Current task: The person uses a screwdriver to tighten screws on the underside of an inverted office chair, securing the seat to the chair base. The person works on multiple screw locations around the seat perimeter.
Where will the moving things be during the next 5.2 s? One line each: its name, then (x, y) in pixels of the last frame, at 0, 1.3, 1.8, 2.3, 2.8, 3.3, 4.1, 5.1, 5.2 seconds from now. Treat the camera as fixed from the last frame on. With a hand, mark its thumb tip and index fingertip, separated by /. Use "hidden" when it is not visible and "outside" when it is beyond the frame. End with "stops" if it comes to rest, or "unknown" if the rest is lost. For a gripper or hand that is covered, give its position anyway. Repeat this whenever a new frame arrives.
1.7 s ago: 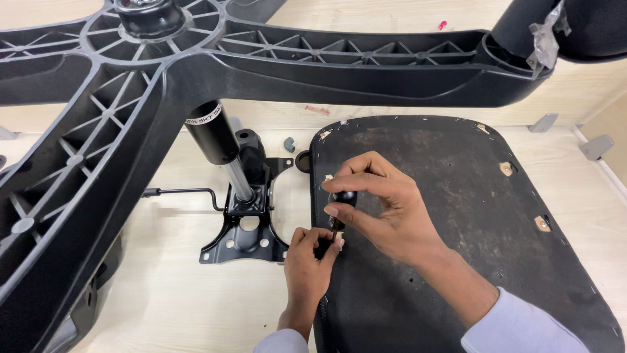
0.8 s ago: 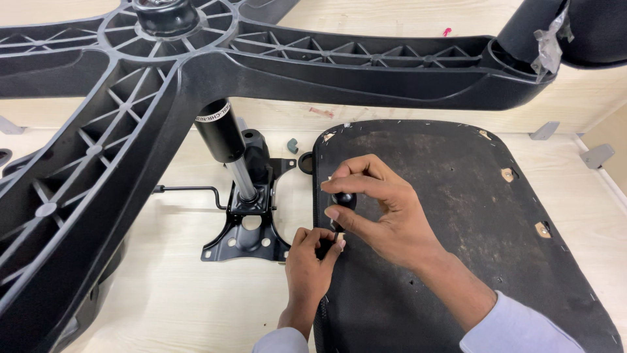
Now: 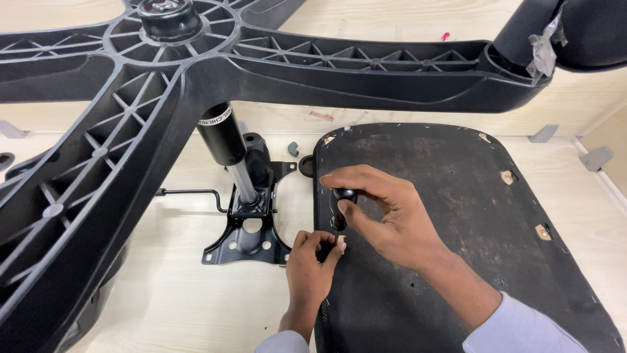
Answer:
right hand: (344, 211)/(326, 184) (338, 211)/(325, 181) (341, 207)/(329, 173) (345, 206)/(329, 177) (340, 213)/(327, 183) (331, 222)/(323, 191) (340, 211)/(329, 185) (329, 222)/(324, 181) (329, 218)/(327, 179)

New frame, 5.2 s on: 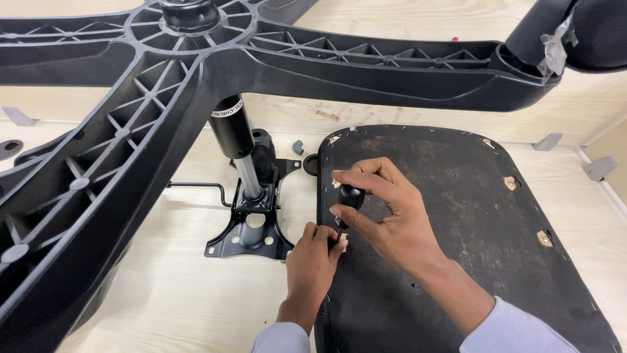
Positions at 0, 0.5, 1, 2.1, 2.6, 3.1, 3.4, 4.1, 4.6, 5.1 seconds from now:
right hand: (334, 214)/(333, 175) (334, 214)/(330, 175) (335, 213)/(329, 179) (337, 210)/(325, 174) (339, 214)/(325, 174) (335, 210)/(323, 170) (329, 212)/(320, 180) (335, 214)/(314, 189) (335, 216)/(316, 190) (331, 207)/(328, 174)

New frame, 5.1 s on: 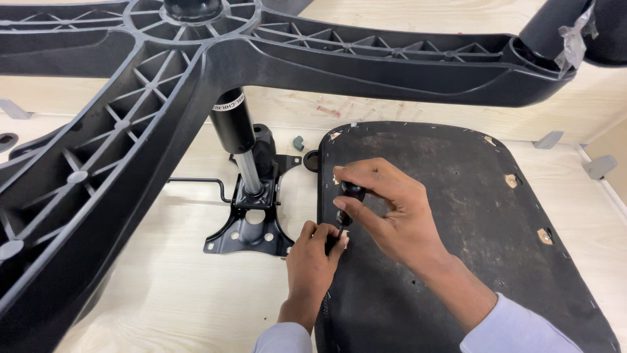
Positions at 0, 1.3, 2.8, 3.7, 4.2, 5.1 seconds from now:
right hand: (335, 204)/(333, 170) (335, 205)/(330, 173) (347, 201)/(336, 173) (344, 198)/(338, 164) (339, 205)/(334, 176) (333, 211)/(331, 182)

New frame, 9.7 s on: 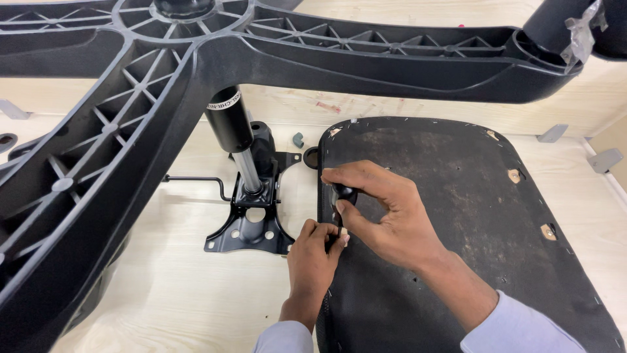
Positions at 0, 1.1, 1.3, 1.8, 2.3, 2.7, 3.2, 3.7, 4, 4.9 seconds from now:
right hand: (341, 207)/(325, 177) (337, 207)/(324, 176) (328, 215)/(325, 185) (328, 216)/(323, 188) (328, 213)/(323, 181) (338, 211)/(319, 182) (332, 210)/(320, 180) (344, 205)/(326, 174) (334, 208)/(329, 177) (334, 209)/(327, 178)

